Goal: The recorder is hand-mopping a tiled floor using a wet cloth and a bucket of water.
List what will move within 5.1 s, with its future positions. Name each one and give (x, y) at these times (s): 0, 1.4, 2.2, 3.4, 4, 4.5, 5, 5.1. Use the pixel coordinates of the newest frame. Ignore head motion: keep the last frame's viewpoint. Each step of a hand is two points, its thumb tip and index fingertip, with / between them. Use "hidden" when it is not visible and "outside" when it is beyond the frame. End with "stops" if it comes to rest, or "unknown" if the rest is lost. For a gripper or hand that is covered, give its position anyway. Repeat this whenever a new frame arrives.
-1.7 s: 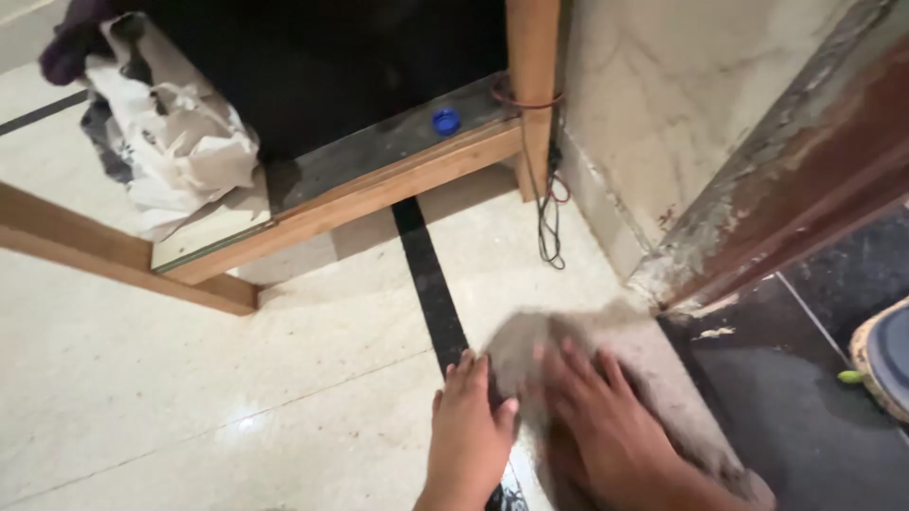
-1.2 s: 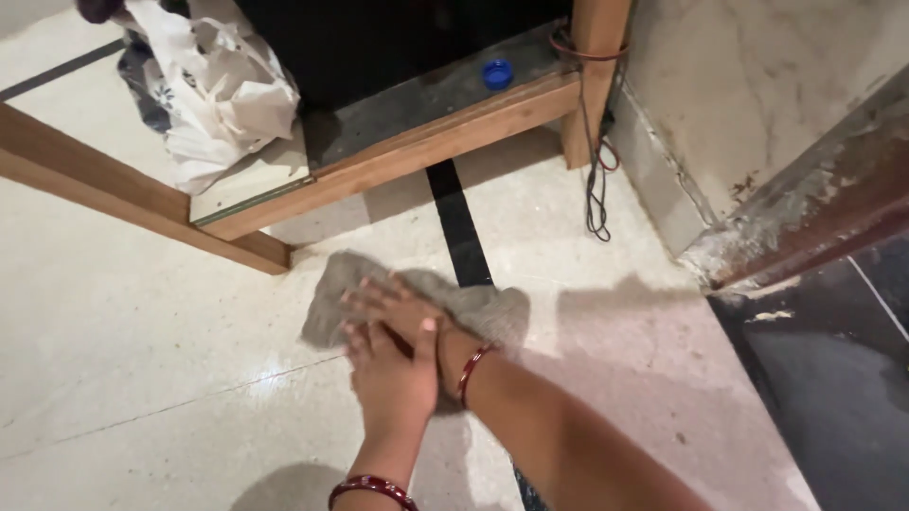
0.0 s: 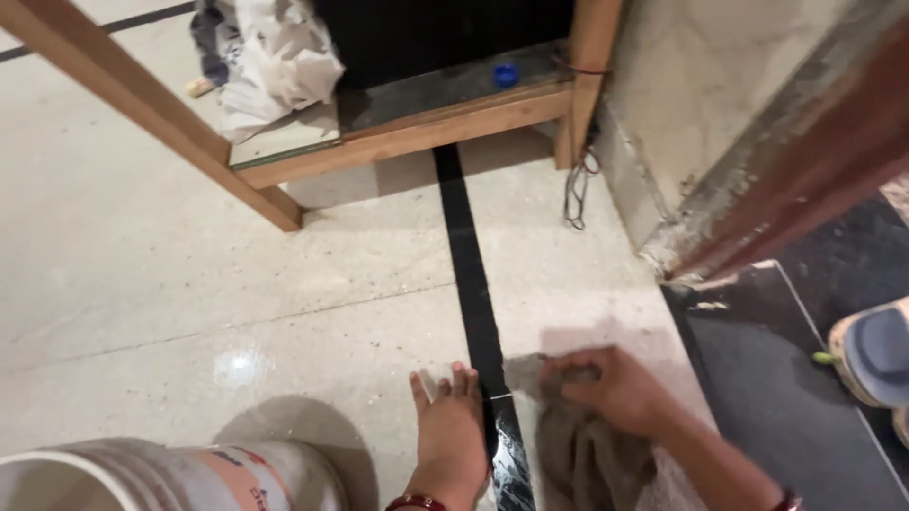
grey-brown mopping cloth: (585, 440) (466, 368) (779, 311) (479, 376) (464, 386) (297, 348) (279, 431) (284, 433)
white plastic bucket: (163, 480) (163, 480) (163, 480) (163, 480) outside outside outside outside
left hand: (476, 440)/(466, 367) (487, 489)/(490, 459) (636, 449)/(633, 413) (496, 429)/(464, 380) (346, 405)/(348, 406) (231, 399)/(244, 400) (116, 426)/(130, 439) (115, 425)/(135, 439)
right hand: (564, 391)/(555, 372) (472, 415)/(448, 340) (748, 321)/(812, 288) (491, 413)/(472, 353) (469, 429)/(444, 361) (304, 405)/(279, 347) (247, 452)/(238, 426) (266, 455)/(243, 425)

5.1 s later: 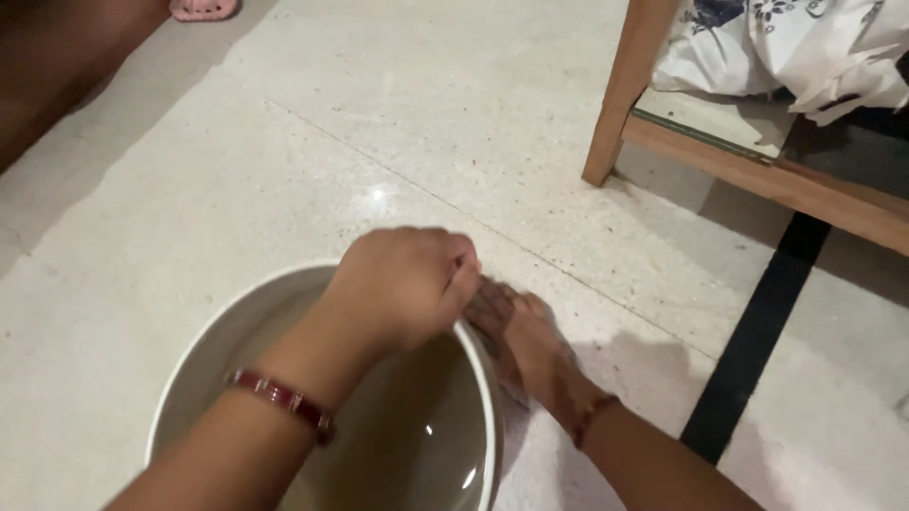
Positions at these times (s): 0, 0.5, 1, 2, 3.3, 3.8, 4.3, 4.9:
grey-brown mopping cloth: (504, 348) outside outside outside (538, 409) (507, 285) (319, 452) (507, 427)
white plastic bucket: (330, 405) (448, 373) (817, 439) stops
left hand: (469, 262)/(456, 283) (370, 342)/(337, 251) outside/(256, 446) outside outside/(368, 500) outside/(383, 478) outside/(324, 494) outside
right hand: (479, 356)/(467, 312) outside/(515, 475) outside (384, 444)/(452, 393) (516, 394)/(610, 355) (459, 303)/(498, 249) (308, 495)/(286, 444) (476, 472)/(522, 400)

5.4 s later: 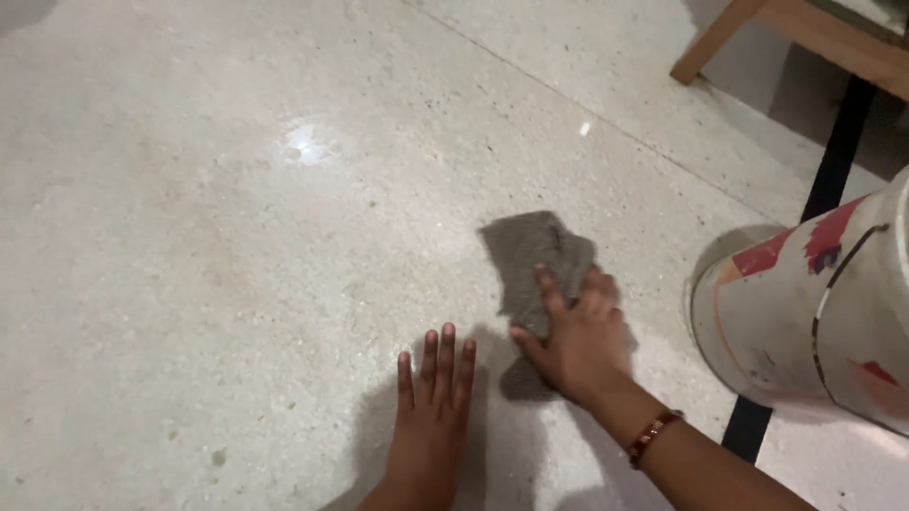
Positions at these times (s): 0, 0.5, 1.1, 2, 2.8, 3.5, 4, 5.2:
grey-brown mopping cloth: (547, 284) (443, 333) (487, 164) (411, 251) (358, 200) (184, 465) (234, 449) (256, 300)
left hand: (440, 423)/(463, 344) (438, 397)/(438, 328) (432, 405)/(430, 347) (420, 417)/(414, 357) (429, 412)/(419, 351) (403, 444)/(382, 390) outside/(246, 487) outside/(192, 450)
right hand: (507, 329)/(544, 262) (473, 398)/(459, 334) (458, 205)/(481, 143) (426, 300)/(417, 238) (355, 247)/(356, 186) (233, 480)/(156, 472) outside/(220, 446) (244, 356)/(244, 279)

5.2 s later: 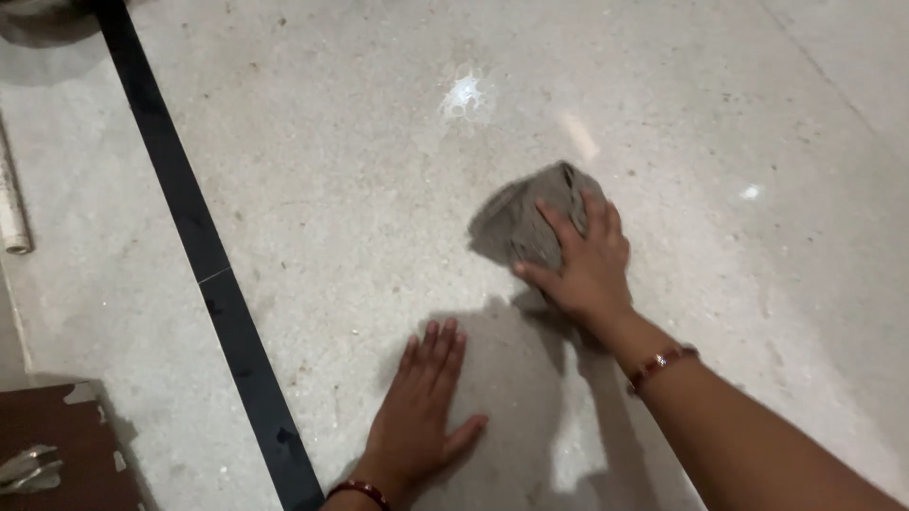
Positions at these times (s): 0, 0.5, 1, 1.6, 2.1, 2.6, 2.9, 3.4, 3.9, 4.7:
grey-brown mopping cloth: (547, 227) (317, 253) (291, 346) (573, 244) (423, 319) (522, 510) outside (536, 397) (676, 292) (758, 333)
left hand: (484, 414)/(456, 332) (481, 416)/(456, 339) (480, 409)/(465, 344) (479, 433)/(471, 356) (436, 382)/(396, 308) (453, 398)/(446, 343) (483, 388)/(489, 352) (527, 376)/(517, 330) (589, 423)/(582, 357) (642, 489)/(667, 411)
right hand: (514, 272)/(542, 203) (312, 311)/(280, 241) (304, 389)/(260, 330) (567, 289)/(592, 236) (431, 387)/(408, 308) outside outside (494, 447)/(469, 404) (629, 334)/(617, 274) (710, 365)/(686, 311)

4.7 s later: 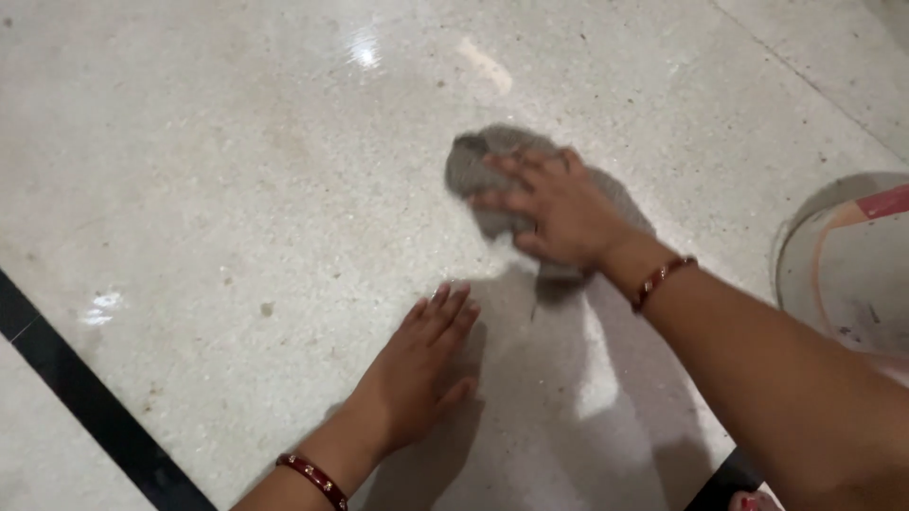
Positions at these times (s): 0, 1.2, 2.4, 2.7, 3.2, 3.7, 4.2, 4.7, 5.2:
grey-brown mopping cloth: (540, 199) (623, 182) (702, 203) (665, 288) (684, 231) (550, 101) (442, 152) (411, 139) (181, 295)
left hand: (467, 381)/(471, 301) (515, 343)/(549, 265) (524, 302)/(547, 256) (525, 301)/(548, 253) (524, 334)/(557, 257) (545, 304)/(558, 256) (436, 417)/(359, 369) outside outside
right hand: (510, 245)/(472, 201) (597, 220)/(564, 168) (664, 232)/(654, 173) (642, 333)/(615, 269) (713, 257)/(690, 183) (539, 163)/(540, 74) (481, 207)/(444, 154) (447, 188)/(423, 130) (236, 345)/(166, 290)

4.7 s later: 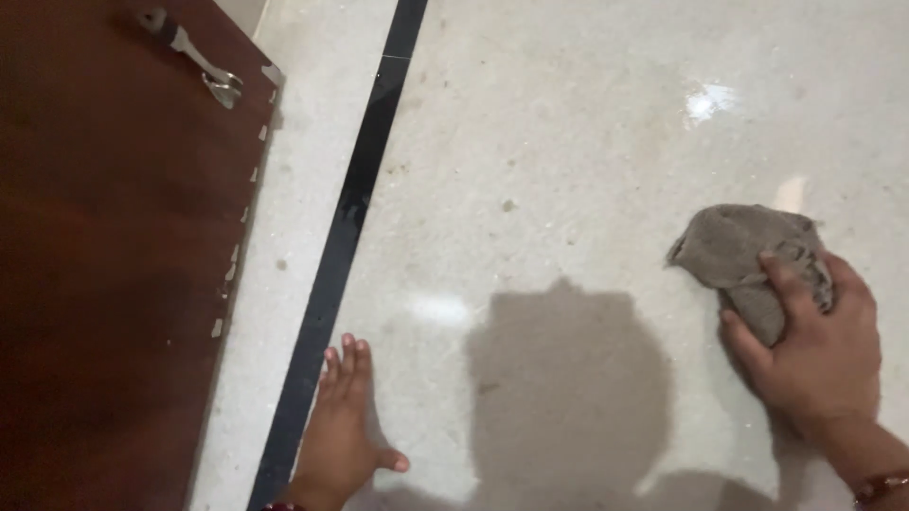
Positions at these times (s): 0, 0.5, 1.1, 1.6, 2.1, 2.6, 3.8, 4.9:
grey-brown mopping cloth: (753, 263) (500, 172) (198, 399) outside outside outside outside outside
left hand: (401, 469)/(352, 342) (409, 496)/(339, 368) outside/(301, 428) outside outside outside outside outside
right hand: (727, 320)/(771, 269) (481, 231)/(494, 159) (198, 466)/(130, 405) outside outside outside outside outside

